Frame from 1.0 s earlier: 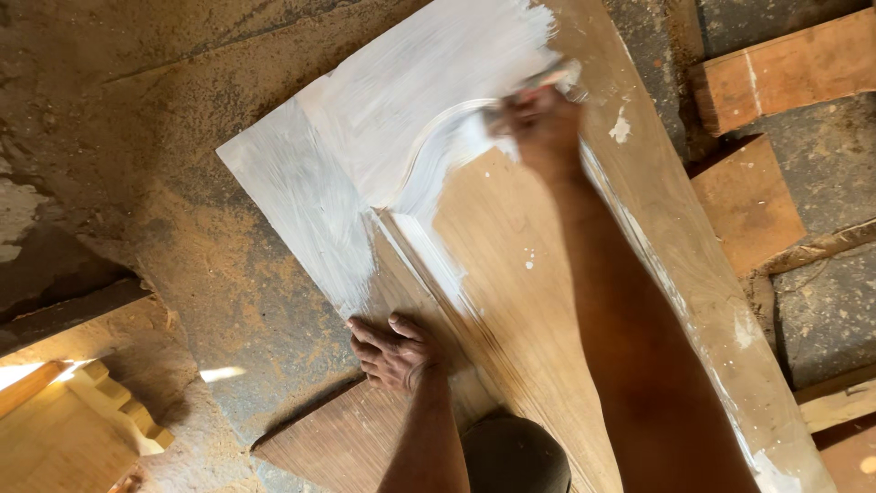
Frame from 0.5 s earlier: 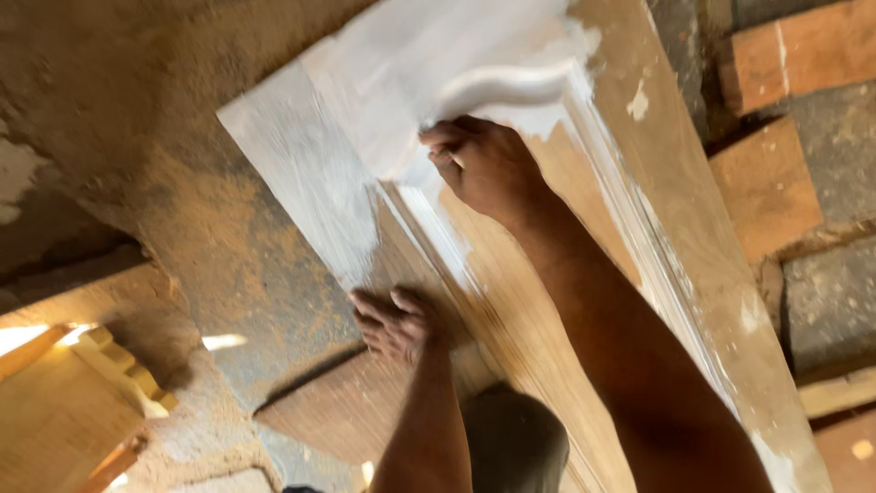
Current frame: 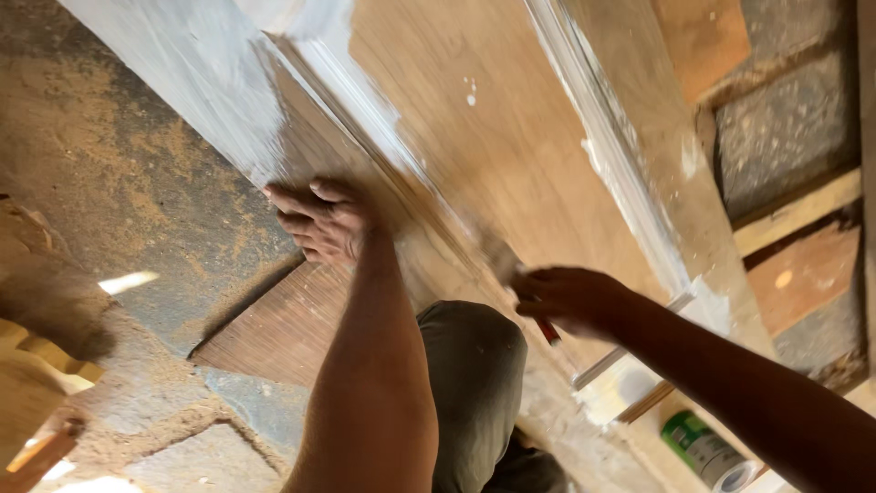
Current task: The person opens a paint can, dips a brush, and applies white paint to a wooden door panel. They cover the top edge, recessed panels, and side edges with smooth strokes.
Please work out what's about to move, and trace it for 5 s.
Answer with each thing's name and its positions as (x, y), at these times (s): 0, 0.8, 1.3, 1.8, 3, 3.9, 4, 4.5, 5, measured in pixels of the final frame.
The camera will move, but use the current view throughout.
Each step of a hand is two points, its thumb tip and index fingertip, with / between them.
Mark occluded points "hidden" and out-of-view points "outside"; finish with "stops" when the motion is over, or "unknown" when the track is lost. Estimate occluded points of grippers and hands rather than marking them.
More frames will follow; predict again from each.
paintbrush with red handle: (521, 289) (558, 372) outside outside (605, 414) (568, 377) (592, 408) (399, 173) (558, 339)
left hand: (309, 178)/(264, 192) (297, 146)/(232, 153) unknown
right hand: (541, 304)/(511, 301) (556, 383)/(556, 368) outside outside (615, 406)/(620, 400) (567, 384)/(574, 373) (596, 416)/(603, 406) (371, 141)/(372, 136) (566, 344)/(574, 337)

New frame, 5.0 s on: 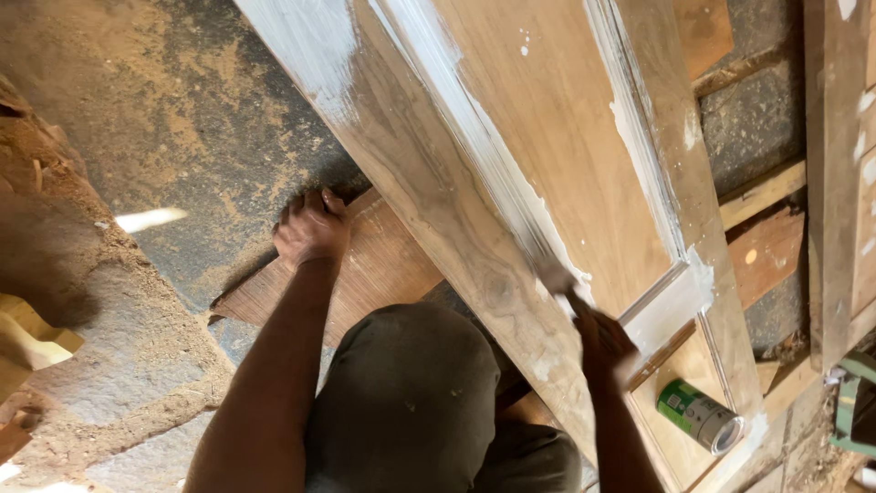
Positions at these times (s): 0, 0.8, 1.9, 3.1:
paintbrush with red handle: (578, 304) (495, 92) outside (563, 334)
left hand: (327, 187)/(322, 202) (329, 183)/(320, 193) (325, 180)/(319, 189) (290, 168)/(235, 181)
right hand: (587, 307)/(592, 301) (504, 86)/(503, 93) outside (559, 349)/(561, 340)

